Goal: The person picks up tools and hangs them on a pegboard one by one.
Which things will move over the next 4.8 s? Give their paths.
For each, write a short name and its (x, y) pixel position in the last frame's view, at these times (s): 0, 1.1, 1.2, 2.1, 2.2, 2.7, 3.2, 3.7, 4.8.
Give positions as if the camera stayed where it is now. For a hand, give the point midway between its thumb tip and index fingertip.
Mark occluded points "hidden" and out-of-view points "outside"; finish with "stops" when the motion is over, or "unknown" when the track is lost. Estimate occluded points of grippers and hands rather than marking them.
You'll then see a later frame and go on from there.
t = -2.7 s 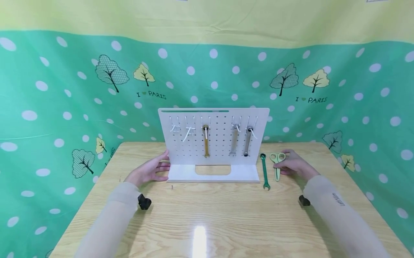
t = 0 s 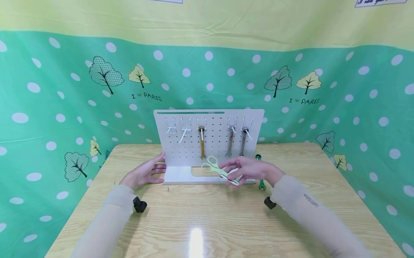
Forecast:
light green scissors: (219, 170) (190, 158) (189, 156) (192, 145) (192, 144) (195, 144) (193, 142) (192, 142) (187, 140)
right hand: (221, 174) (193, 164) (192, 162) (195, 150) (195, 151) (196, 153) (193, 152) (189, 152) (187, 152)

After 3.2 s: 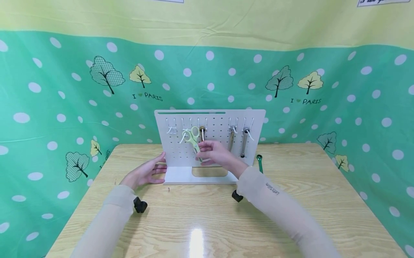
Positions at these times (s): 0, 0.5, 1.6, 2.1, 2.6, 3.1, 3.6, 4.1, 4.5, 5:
green combination wrench: (261, 167) (261, 167) (261, 167) (261, 167) (261, 167) (261, 167) (261, 167) (261, 167) (266, 174) (266, 171)
right hand: (193, 152) (190, 153) (188, 152) (193, 153) (220, 155) (251, 158) (261, 160) (260, 166) stops

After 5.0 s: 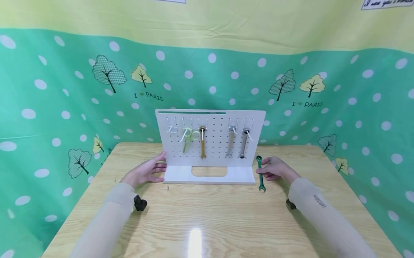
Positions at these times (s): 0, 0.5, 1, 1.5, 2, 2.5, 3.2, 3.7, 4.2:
green combination wrench: (260, 173) (262, 174) (261, 174) (263, 174) (264, 174) (265, 174) (265, 179) (254, 179) (239, 178)
right hand: (258, 168) (258, 169) (258, 169) (258, 170) (259, 169) (261, 169) (260, 174) (250, 176) (233, 175)

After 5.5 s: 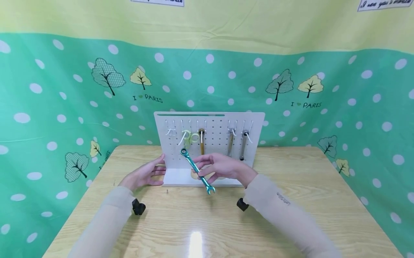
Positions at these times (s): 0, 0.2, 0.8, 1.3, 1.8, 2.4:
green combination wrench: (198, 171) (190, 166) (177, 158) (177, 152) (176, 150) (173, 147)
right hand: (192, 169) (185, 165) (173, 158) (172, 153) stops

